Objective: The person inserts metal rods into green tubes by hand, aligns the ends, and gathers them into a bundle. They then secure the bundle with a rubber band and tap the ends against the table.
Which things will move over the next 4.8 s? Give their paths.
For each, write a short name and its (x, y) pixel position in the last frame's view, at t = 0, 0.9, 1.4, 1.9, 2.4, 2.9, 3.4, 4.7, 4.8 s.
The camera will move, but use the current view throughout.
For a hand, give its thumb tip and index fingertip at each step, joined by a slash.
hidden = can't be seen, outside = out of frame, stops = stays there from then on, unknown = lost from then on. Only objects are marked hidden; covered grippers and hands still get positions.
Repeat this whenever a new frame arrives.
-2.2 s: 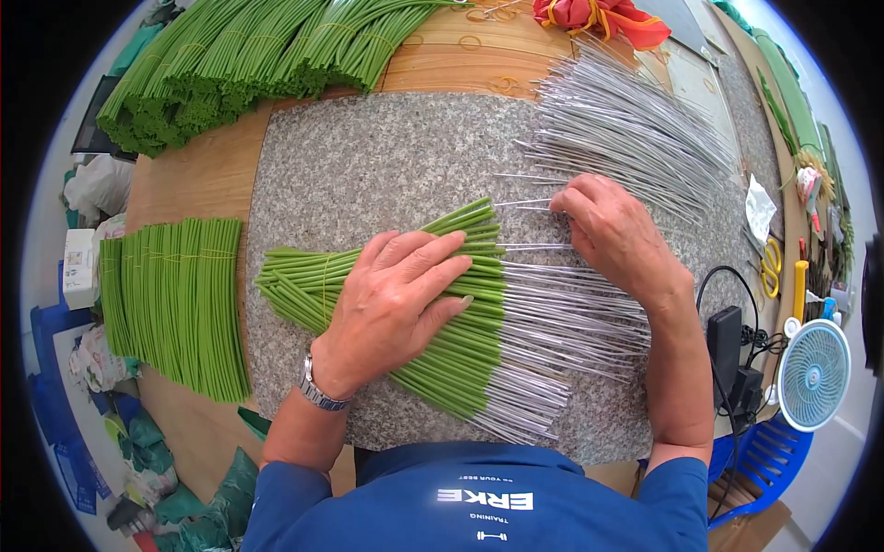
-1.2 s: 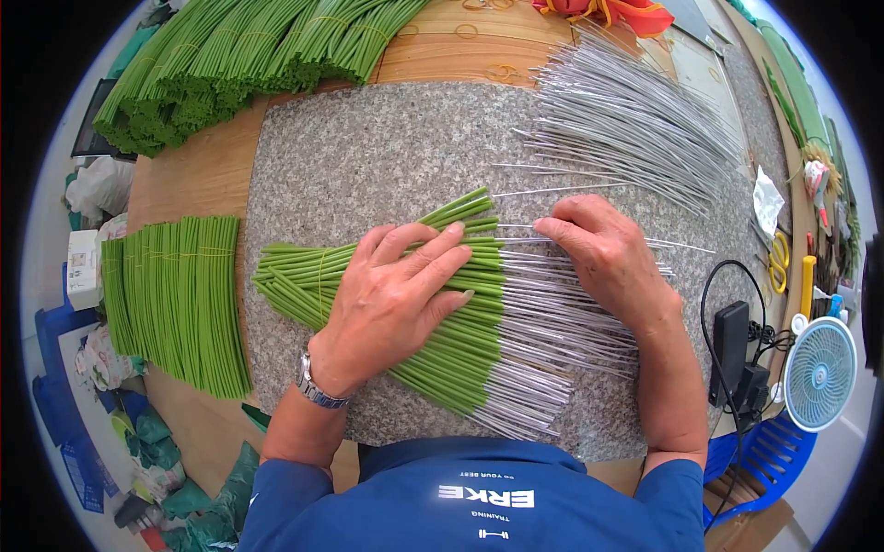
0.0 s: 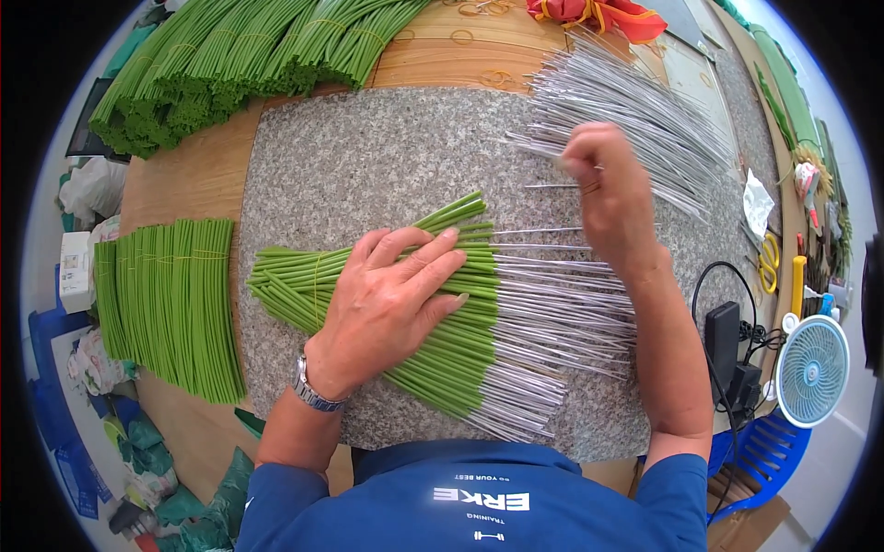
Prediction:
thin metal rod: (594, 166) (598, 248) (599, 235) (595, 227) (571, 227) (571, 227) hidden hidden hidden
thin metal rod: (566, 185) (566, 185) (566, 185) (566, 185) (594, 184) (672, 164) (599, 239) (565, 227) (565, 227)
right hand: (565, 157)/(571, 156) (556, 245)/(542, 230) (557, 238)/(543, 229) (548, 229)/(532, 225) (571, 197)/(564, 182) (674, 156)/(677, 149) (552, 229)/(545, 226) (526, 167)/(527, 155) (530, 164)/(534, 158)

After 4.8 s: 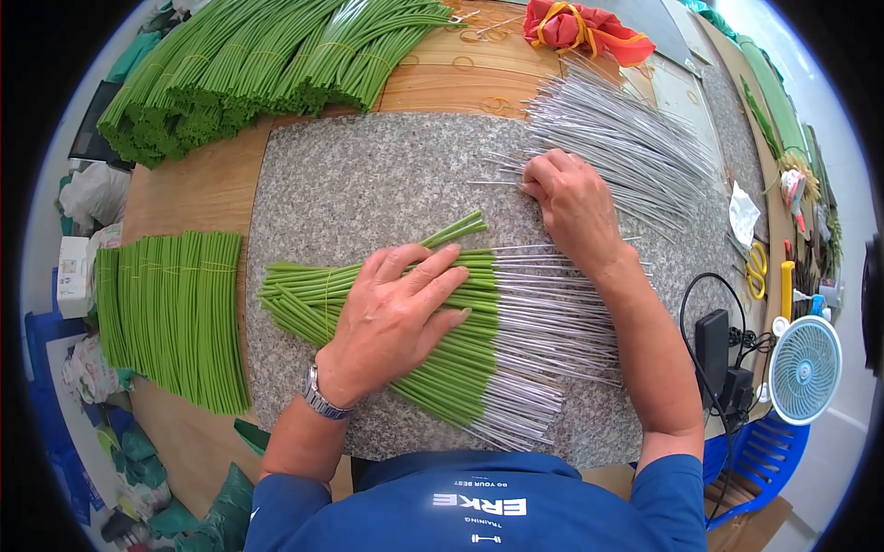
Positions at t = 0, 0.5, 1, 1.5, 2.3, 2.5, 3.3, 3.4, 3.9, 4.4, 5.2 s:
thin metal rod: (546, 186) (588, 228) (586, 250) (575, 227) (556, 217) stops
thin metal rod: hidden hidden hidden hidden (584, 184) (583, 181) (600, 248) (599, 248) (598, 247) (596, 246) (585, 229)
right hand: (526, 185)/(530, 179) (566, 226)/(559, 221) (556, 250)/(544, 240) (513, 235)/(500, 231) (587, 190)/(586, 193) (585, 189)/(583, 188) (608, 258)/(597, 248) (608, 258)/(596, 247) (606, 255)/(595, 246) (598, 254)/(591, 246) (562, 233)/(559, 222)

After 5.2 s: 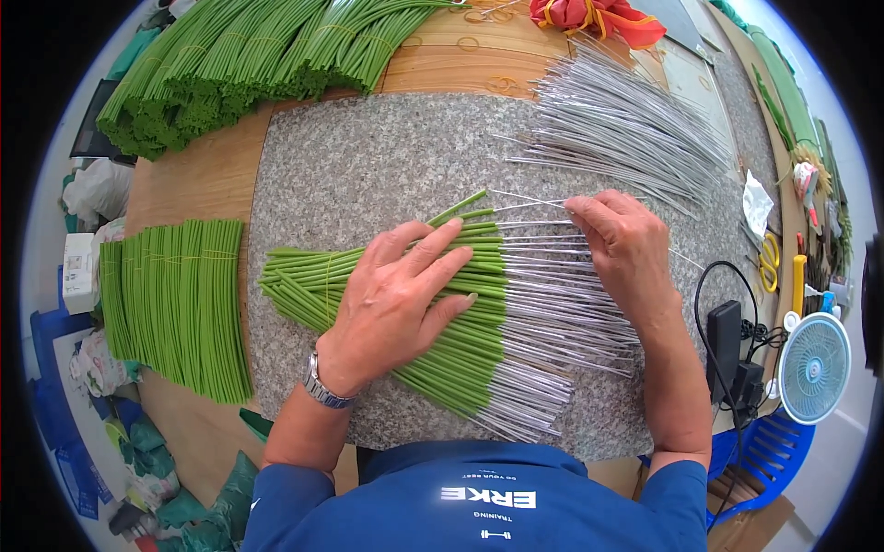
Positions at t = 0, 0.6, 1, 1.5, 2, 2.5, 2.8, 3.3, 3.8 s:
left hand: (459, 303)/(462, 251) (459, 303)/(461, 252) (458, 298)/(458, 246) (465, 310)/(457, 234) (417, 368)/(454, 251) (367, 365)/(417, 255) (367, 367)/(407, 256) stops
right hand: (573, 218)/(570, 206) (573, 214)/(566, 208) (521, 224)/(509, 217) (603, 237)/(613, 194) (614, 310)/(614, 262) (635, 289)/(623, 238) (645, 277)/(635, 228) (602, 265)/(594, 216) (648, 261)/(624, 207)

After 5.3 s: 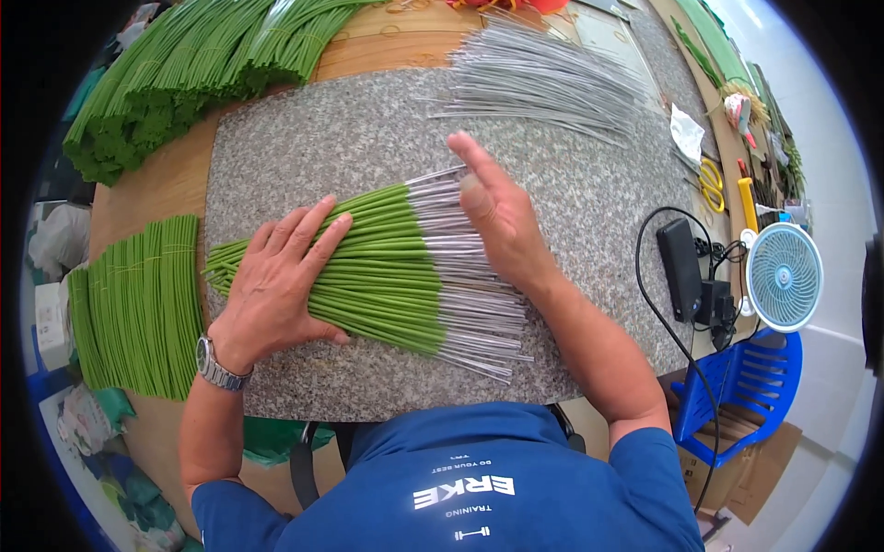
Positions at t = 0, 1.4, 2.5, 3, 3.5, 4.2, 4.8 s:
banded bundle of green tubes with metal rods: (370, 269) (366, 267) (362, 263) (364, 265) (360, 264) (350, 273) (347, 268)
left hand: (329, 340)/(346, 213) (328, 325)/(352, 206) (329, 326)/(352, 207) (334, 336)/(351, 210) (345, 339)/(357, 213) (387, 392)/(338, 329) (316, 255)/(336, 225)
right hand: (473, 182)/(474, 137) (558, 335)/(562, 263) (496, 364)/(538, 262) (489, 240)/(511, 177) (479, 172)/(490, 119) (392, 306)/(338, 192) (382, 318)/(337, 206)

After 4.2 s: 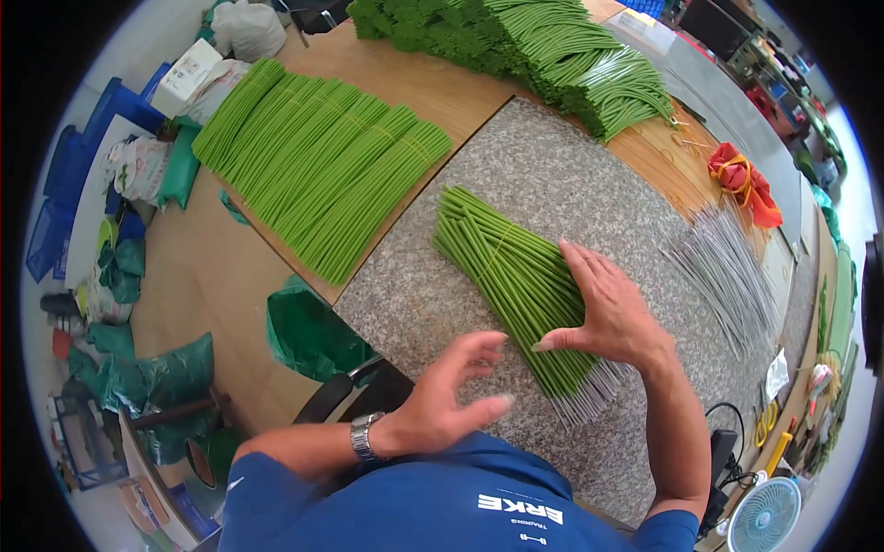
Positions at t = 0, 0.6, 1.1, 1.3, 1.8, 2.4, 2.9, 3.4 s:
banded bundle of green tubes with metal rods: (532, 301) (544, 299) (612, 300) (657, 343) (736, 389) (740, 283) (716, 305) (702, 303)
left hand: (502, 404)/(499, 332) (544, 275)/(561, 265) (638, 319)/(648, 297) (678, 391)/(688, 364) (710, 465)/(735, 383) (727, 387)/(757, 283) (680, 379)/(718, 299) (670, 351)/(704, 302)
right hand: (540, 347)/(567, 240) (534, 351)/(564, 250) (568, 372)/(663, 298) (565, 406)/(681, 382) (591, 396)/(659, 372) (594, 314)/(640, 281) (694, 435)/(778, 321) (783, 378)/(822, 145)

